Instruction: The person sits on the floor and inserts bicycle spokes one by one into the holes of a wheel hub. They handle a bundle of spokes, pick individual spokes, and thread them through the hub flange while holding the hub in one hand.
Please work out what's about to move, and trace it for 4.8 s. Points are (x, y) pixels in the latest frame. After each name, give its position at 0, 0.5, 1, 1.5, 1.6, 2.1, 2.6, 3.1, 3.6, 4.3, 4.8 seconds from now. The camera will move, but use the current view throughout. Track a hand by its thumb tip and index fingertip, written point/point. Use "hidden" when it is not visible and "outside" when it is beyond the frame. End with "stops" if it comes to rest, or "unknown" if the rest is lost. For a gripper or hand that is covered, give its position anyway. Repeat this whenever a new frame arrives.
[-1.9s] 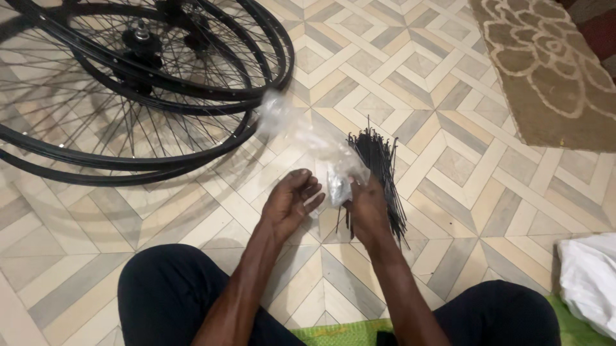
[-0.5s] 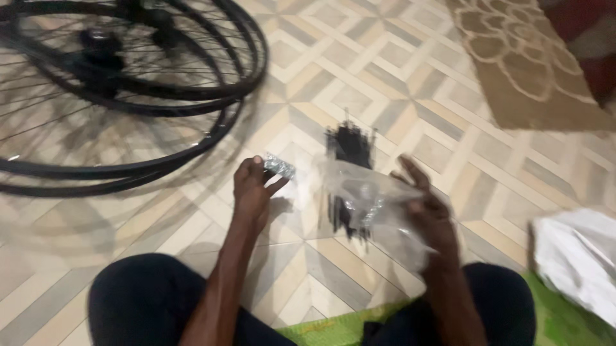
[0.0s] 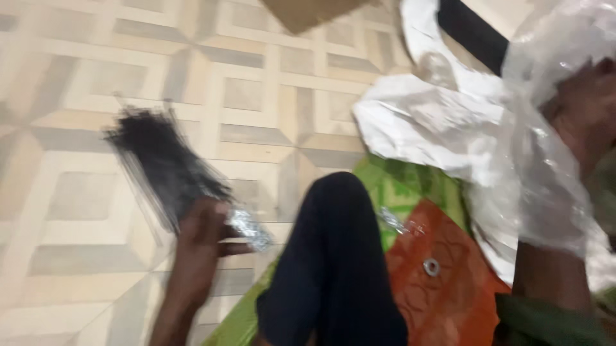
large clear plastic bag: (547, 135) (567, 133) (543, 77) (489, 83) (489, 83) (489, 83) (489, 83) (489, 83) (489, 83) (489, 83) hidden
small packet of silver spoke nipples: (247, 228) (396, 226) (399, 232) stops
white woven sack: (433, 125) (433, 125) (433, 125) (433, 125) (433, 125) (424, 126) (398, 128) (402, 133) (412, 140) (407, 147) (437, 130)
left hand: (220, 206)/(231, 211) (390, 219)/(381, 218) (402, 249)/(390, 244) (349, 173)/(341, 178) (325, 150)/(320, 156) (257, 108)/(261, 118) (344, 221)/(341, 228) (343, 286)/(338, 291) (345, 294)/(339, 301) (346, 292)/(339, 298) (344, 269)/(339, 275)
right hand: (536, 84)/(565, 62) (615, 100)/outside (615, 53)/(608, 52) unknown

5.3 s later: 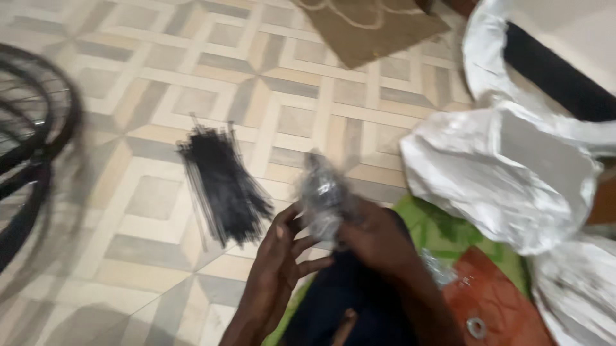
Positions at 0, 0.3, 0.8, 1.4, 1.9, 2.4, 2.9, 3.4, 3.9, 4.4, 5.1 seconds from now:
black bicycle wheel hub: (322, 197) (252, 234) (243, 229) (237, 228) (268, 245) (258, 239) (231, 236) (241, 240) (205, 237) (192, 234) (189, 247)
small clear plastic wrapper: (322, 192) (246, 223) (236, 215) (244, 215) (278, 226) (260, 210) (264, 208) (301, 226) (249, 224) (292, 213) hidden
left hand: (285, 221)/(307, 211) (236, 226)/(269, 224) (237, 220)/(248, 213) (225, 216)/(236, 207) (257, 230)/(277, 238) (228, 223)/(266, 230) (196, 224)/(233, 218) (240, 225)/(253, 222) (198, 221)/(224, 214) (177, 224)/(209, 214) (190, 229)/(209, 231)
right hand: (341, 226)/(332, 206) (265, 225)/(270, 229) (247, 221)/(249, 226) (270, 205)/(274, 234) (294, 173)/(296, 183) (292, 184)/(277, 200) (291, 191)/(283, 194) (304, 181)/(298, 199) (260, 237)/(261, 219) (311, 230)/(314, 215) (605, 149)/(615, 145)

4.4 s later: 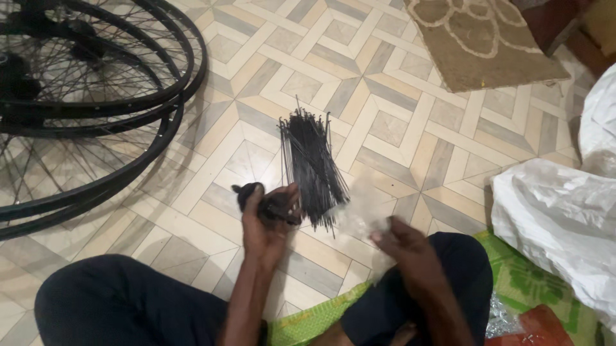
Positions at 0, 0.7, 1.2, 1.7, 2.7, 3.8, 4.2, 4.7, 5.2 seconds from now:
black bicycle wheel hub: (267, 204) (261, 214) (260, 186) (283, 196) (275, 190) (277, 188) (273, 157) (289, 125) (298, 128)
handful of black spokes: hidden hidden hidden (323, 162) (345, 160) (346, 190) (354, 199) (375, 172) (471, 72)
left hand: (258, 191)/(286, 190) (266, 199)/(281, 205) (275, 183)/(274, 188) (292, 188)/(298, 192) (286, 181)/(292, 187) (290, 179)/(291, 187) (280, 154)/(287, 150) (291, 140)/(292, 109) (296, 146)/(301, 127)
right hand: (378, 235)/(380, 221) outside (543, 168)/(551, 163) (303, 162)/(322, 153) (338, 164)/(337, 158) (335, 197)/(331, 187) (337, 203)/(334, 191) (355, 185)/(348, 181) (418, 92)/(427, 66)

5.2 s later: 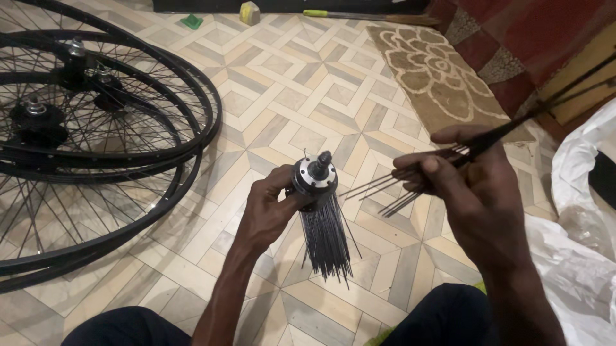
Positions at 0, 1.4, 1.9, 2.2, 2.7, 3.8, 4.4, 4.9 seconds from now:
black bicycle wheel hub: (314, 181) (325, 191) (324, 189) (321, 186) (328, 191) (325, 182) (327, 181) (334, 187)
handful of black spokes: (476, 146) (462, 131) (436, 144) (445, 139) (366, 168) (439, 136) (441, 147) (400, 146)
single black spoke: hidden hidden hidden (430, 146) (368, 163) hidden hidden hidden
left hand: (312, 198)/(316, 180) (318, 196)/(331, 179) (321, 198)/(323, 176) (324, 199)/(320, 175) (326, 203)/(325, 181) (321, 198)/(318, 173) (325, 198)/(320, 174) (328, 203)/(327, 177)
right hand: (432, 159)/(438, 138) (422, 145)/(423, 136) (407, 155)/(401, 153) (405, 153)/(405, 148) (370, 190)/(367, 186) (408, 147)/(417, 139) (413, 148)/(428, 141) (386, 166)/(392, 167)

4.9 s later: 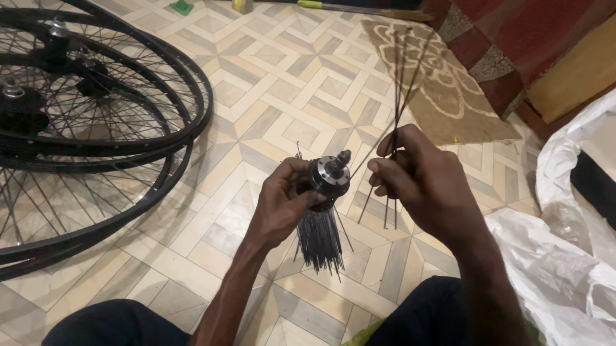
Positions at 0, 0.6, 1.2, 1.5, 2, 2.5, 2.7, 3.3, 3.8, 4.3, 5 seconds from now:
black bicycle wheel hub: (327, 180) (315, 179) (321, 182) (324, 185) (325, 185) (322, 184) (323, 184) (333, 201) (322, 193) (324, 193) (321, 187)
handful of black spokes: (395, 139) (445, 129) (444, 140) (464, 135) (451, 140) (380, 184) (374, 189) (510, 180) (533, 181) (531, 179) (374, 197)
single black spoke: hidden hidden (425, 149) (441, 146) (433, 148) (299, 234) (301, 235) hidden hidden hidden hidden
single black spoke: hidden hidden hidden hidden hidden hidden hidden (426, 172) (440, 171) (439, 169) hidden
left hand: (321, 196)/(320, 170) (311, 193)/(313, 163) (314, 198)/(315, 168) (315, 197)/(317, 169) (317, 199)/(320, 172) (315, 198)/(317, 169) (315, 199)/(317, 169) (323, 215)/(330, 188) (315, 207)/(320, 180) (316, 208)/(321, 180) (312, 202)/(315, 173)
right hand: (380, 160)/(387, 160) (414, 142)/(422, 134) (420, 143)/(430, 136) (430, 142)/(443, 134) (415, 150)/(426, 142) (377, 186)/(364, 188) (348, 202)/(352, 196) (548, 133)/(521, 130) (606, 145)/(545, 149) (603, 133)/(545, 145) (354, 213)/(350, 213)

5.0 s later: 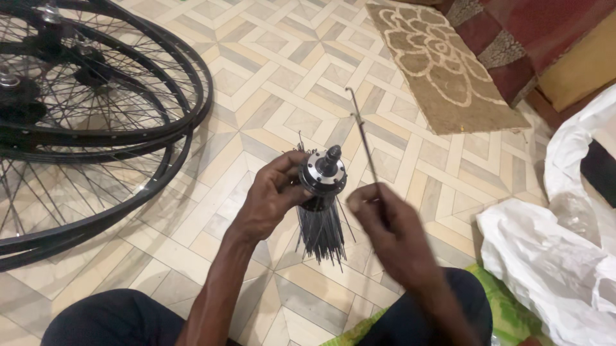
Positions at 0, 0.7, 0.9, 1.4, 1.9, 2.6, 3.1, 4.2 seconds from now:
black bicycle wheel hub: (323, 177) (327, 181) (329, 184) (333, 205) (316, 191) (322, 194) (331, 202) (336, 205)
handful of black spokes: (377, 187) (383, 180) (376, 183) (593, 82) (544, 171) (549, 174) (539, 173) (395, 120)
single black spoke: hidden hidden hidden (493, 134) (439, 154) (443, 168) (433, 174) hidden
left hand: (314, 192)/(316, 163) (319, 197)/(323, 170) (319, 200)/(325, 172) (318, 217)/(331, 193) (306, 204)/(315, 177) (311, 206)/(320, 180) (317, 214)/(329, 191) (323, 219)/(333, 195)
right hand: (356, 203)/(352, 204) (355, 188)/(353, 184) (358, 184)/(359, 187) outside/(604, 66) outside/(560, 107) (605, 76)/(553, 111) (573, 65)/(556, 65) (392, 109)/(398, 109)

